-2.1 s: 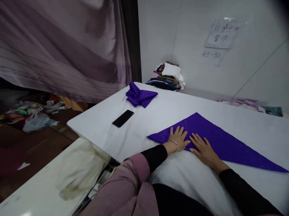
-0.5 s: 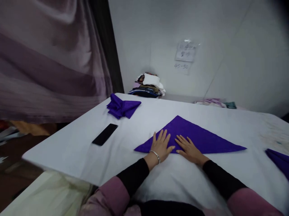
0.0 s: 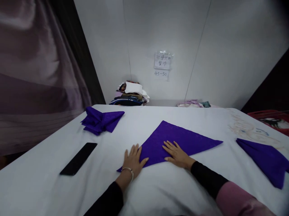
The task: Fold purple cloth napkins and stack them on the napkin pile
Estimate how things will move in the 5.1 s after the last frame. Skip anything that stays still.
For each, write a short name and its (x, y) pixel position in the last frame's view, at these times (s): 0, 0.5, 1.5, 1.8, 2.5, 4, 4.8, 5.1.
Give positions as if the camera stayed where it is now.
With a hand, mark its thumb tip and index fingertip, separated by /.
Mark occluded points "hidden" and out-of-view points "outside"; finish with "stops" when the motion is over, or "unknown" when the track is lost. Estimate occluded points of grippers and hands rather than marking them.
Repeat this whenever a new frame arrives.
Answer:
left hand: (148, 158)/(142, 147) (144, 153)/(140, 143) (162, 159)/(158, 146) (162, 160)/(158, 147) (163, 161)/(159, 148) unknown

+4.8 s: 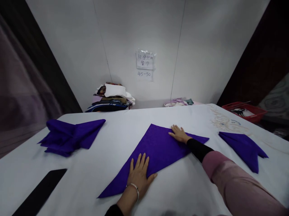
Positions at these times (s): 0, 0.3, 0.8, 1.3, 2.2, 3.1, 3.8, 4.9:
right hand: (168, 134)/(169, 128) (172, 146)/(171, 136) (183, 140)/(184, 133) (170, 153)/(169, 141) (163, 157)/(161, 145) (163, 159)/(161, 147) (163, 159)/(161, 147) unknown

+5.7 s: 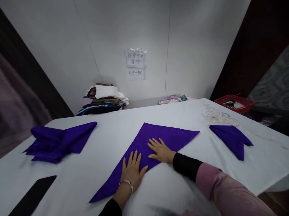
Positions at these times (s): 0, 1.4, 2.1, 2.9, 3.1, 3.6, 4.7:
purple cloth napkin: (147, 149) (147, 149) (147, 149) (147, 149) (147, 149) (147, 149) (141, 155)
right hand: (149, 157)/(148, 143) (154, 151)/(153, 139) (189, 133)/(189, 127) (161, 166)/(155, 153) unknown

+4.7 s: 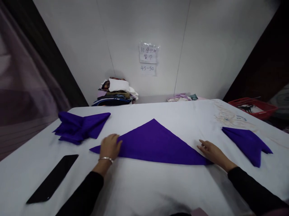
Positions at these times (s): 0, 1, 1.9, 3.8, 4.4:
purple cloth napkin: (154, 146) (159, 152) (155, 167) (139, 150) (138, 149)
left hand: (121, 141)/(120, 137) (183, 182)/(180, 159) (187, 187)/(188, 192) unknown
right hand: (199, 146)/(198, 141) (200, 171)/(200, 170) (196, 164)/(188, 156) (167, 136)/(166, 132) (168, 136)/(167, 132)

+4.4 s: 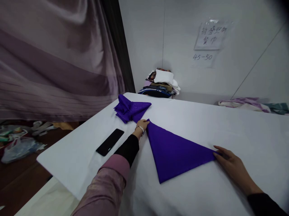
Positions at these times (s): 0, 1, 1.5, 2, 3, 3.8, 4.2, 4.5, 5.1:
purple cloth napkin: (174, 153) (173, 153) (173, 153) (172, 152) (175, 138) (190, 153) stops
left hand: (149, 122)/(148, 123) (147, 120)/(146, 120) (147, 123)/(146, 121) (146, 123)/(146, 123) (144, 107)/(141, 108) (150, 150)/(150, 145) (144, 159)/(147, 161) (155, 155)/(156, 155) (173, 156)/(170, 141)
right hand: (215, 153)/(214, 147) (216, 154)/(215, 147) (216, 153)/(215, 147) (216, 154)/(212, 150) (230, 144)/(227, 144) (258, 192)/(247, 186) (262, 198)/(249, 187) (248, 183)/(236, 173) (177, 136)/(181, 127)

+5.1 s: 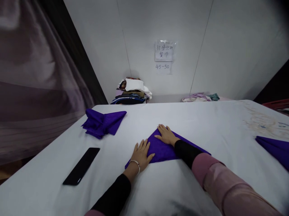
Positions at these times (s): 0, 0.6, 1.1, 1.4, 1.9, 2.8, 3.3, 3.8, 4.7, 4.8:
left hand: (154, 154)/(150, 143) (153, 152)/(149, 142) (152, 152)/(149, 141) (153, 152)/(150, 141) (155, 154)/(151, 143) (133, 164)/(130, 165) (129, 161)/(130, 164) (130, 161)/(130, 164) (130, 159)/(132, 160) (131, 159)/(132, 161)
right hand: (154, 136)/(157, 127) (160, 140)/(162, 130) (193, 154)/(193, 141) (202, 157)/(202, 143) (163, 150)/(162, 137) (164, 150)/(164, 139) (166, 145)/(164, 136) (161, 126)/(157, 125) stops

